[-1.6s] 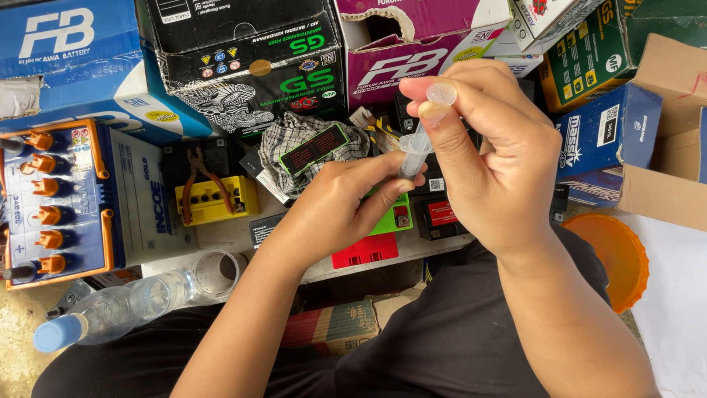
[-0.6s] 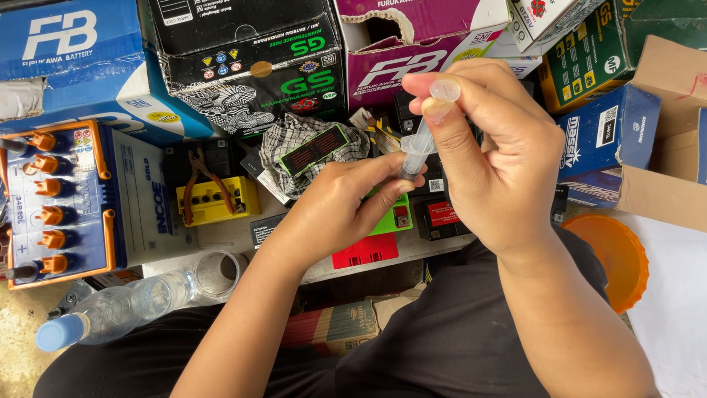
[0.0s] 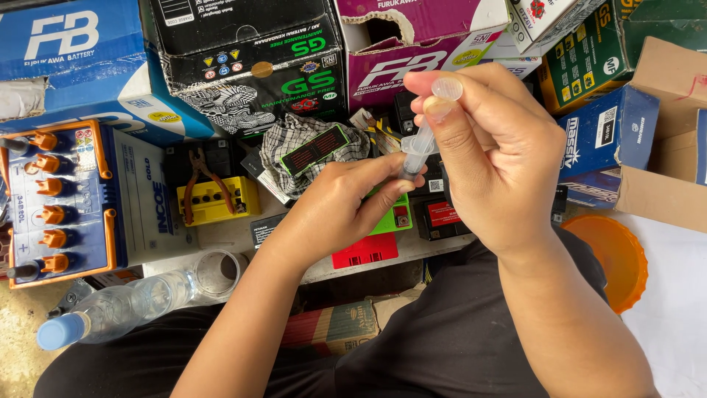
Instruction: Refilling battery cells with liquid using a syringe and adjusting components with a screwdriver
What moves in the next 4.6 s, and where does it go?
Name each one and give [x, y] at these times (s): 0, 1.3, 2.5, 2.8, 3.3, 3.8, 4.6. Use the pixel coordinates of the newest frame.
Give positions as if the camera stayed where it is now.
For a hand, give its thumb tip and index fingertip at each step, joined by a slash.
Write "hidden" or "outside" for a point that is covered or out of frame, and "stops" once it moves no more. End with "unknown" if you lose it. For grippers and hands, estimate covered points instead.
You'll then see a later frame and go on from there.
clear plastic syringe with needle: [422, 142] [414, 252] [237, 311] [235, 309] [237, 308] [236, 308] [244, 305]
left hand: [407, 188]/[417, 174] [364, 295]/[383, 240] [227, 299]/[243, 313] [224, 298]/[242, 314] [223, 299]/[242, 318] [223, 301]/[245, 314] [231, 302]/[251, 314]
right hand: [436, 96]/[418, 90] [529, 260]/[525, 195] [245, 343]/[241, 300] [240, 335]/[236, 301] [251, 334]/[245, 301] [260, 334]/[248, 303] [270, 331]/[257, 303]

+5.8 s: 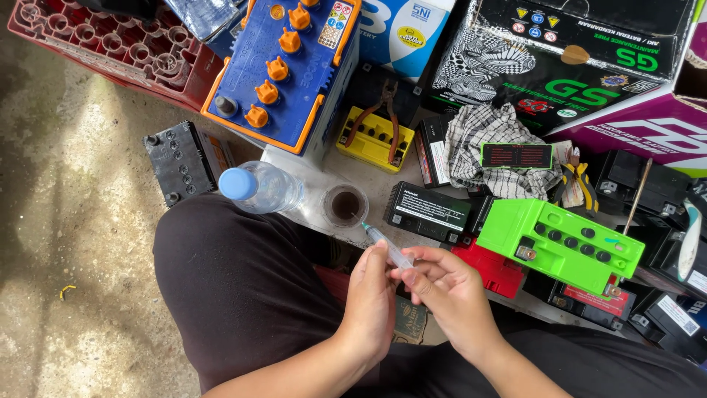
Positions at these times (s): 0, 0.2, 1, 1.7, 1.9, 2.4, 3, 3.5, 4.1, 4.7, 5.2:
clear plastic syringe with needle: [389, 248] [395, 247] outside outside outside outside outside outside outside outside outside
left hand: [383, 244]/[389, 267] [384, 238]/[395, 260] [541, 390]/[542, 371] [650, 248]/[662, 243] [637, 244]/[651, 238] [645, 245]/[656, 241] [640, 241]/[656, 237] [638, 240]/[654, 236] [636, 240]/[655, 236] [650, 247]/[674, 242] outside
right hand: [405, 276]/[403, 256] [393, 295]/[403, 249] outside outside outside outside outside outside outside outside outside

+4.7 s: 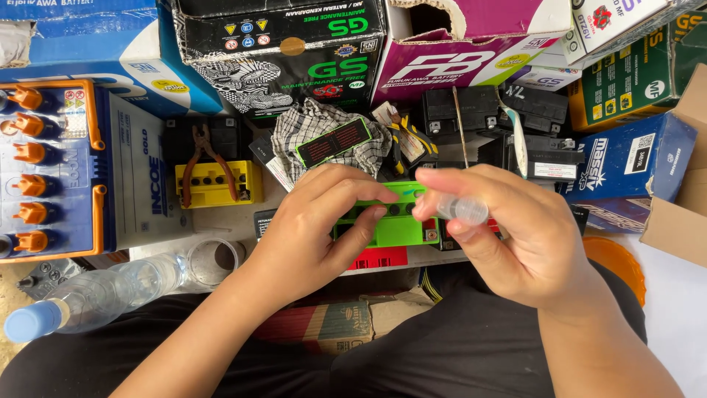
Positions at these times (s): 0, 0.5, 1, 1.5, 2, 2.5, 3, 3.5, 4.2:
clear plastic syringe with needle: [451, 207] [451, 191] [450, 180] [456, 174] [459, 175] [463, 175] [467, 177] [472, 180] [478, 180]
left hand: [379, 211]/[392, 198] [449, 222]/[436, 208] [451, 217]/[442, 206] [455, 209]/[438, 203] [458, 209]/[434, 203] [459, 213]/[459, 199] [459, 215]/[455, 203] [460, 218]/[447, 210] [461, 219]/[455, 210]
right hand: [456, 221]/[425, 176] [463, 205]/[433, 165] [467, 185]/[440, 158] [477, 174]/[448, 148] [480, 171]/[454, 144] [489, 168]/[462, 145] [495, 170]/[470, 153] [501, 175]/[476, 150] [517, 167]/[485, 145]

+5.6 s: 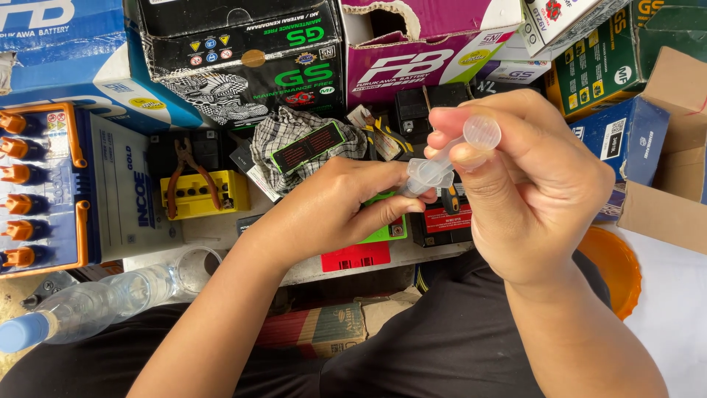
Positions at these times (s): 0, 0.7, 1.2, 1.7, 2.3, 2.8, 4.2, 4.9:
clear plastic syringe with needle: [431, 171] [436, 174] [432, 170] [502, 170] [303, 330] [218, 347] [219, 327] [224, 315]
left hand: [419, 211]/[412, 203] [420, 213]/[414, 206] [413, 207]/[406, 209] [378, 218]/[384, 154] [256, 328]/[299, 284] [200, 330]/[231, 317] [202, 313]/[233, 307] [208, 316]/[240, 310]
right hand: [463, 141]/[446, 120] [470, 146]/[455, 122] [409, 198]/[409, 154] [453, 183]/[469, 140] [291, 350]/[289, 322] outside/[218, 333] [237, 372]/[224, 323] [256, 343]/[252, 322]

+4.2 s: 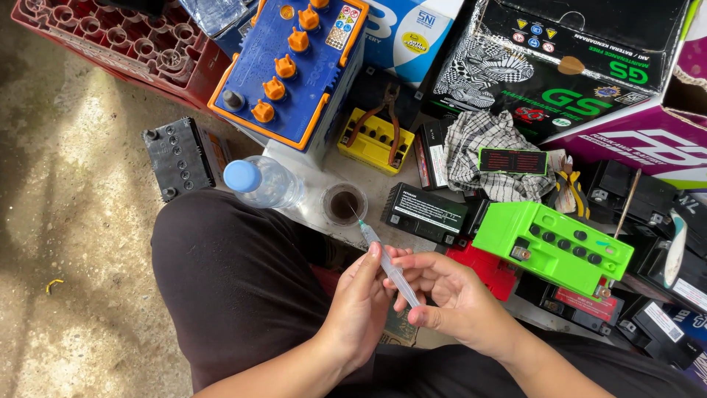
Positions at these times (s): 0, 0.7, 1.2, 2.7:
clear plastic syringe with needle: [390, 266] [388, 257] [388, 252] [436, 272]
small black battery cell cap: [580, 234] [580, 234] [580, 234] [618, 258]
left hand: [375, 244]/[400, 255] [382, 251]/[407, 262] [380, 245]/[401, 255] [440, 279]/[453, 282]
right hand: [411, 318]/[395, 266] [401, 298]/[406, 278] [461, 301]/[464, 258] [648, 269]/[648, 259]

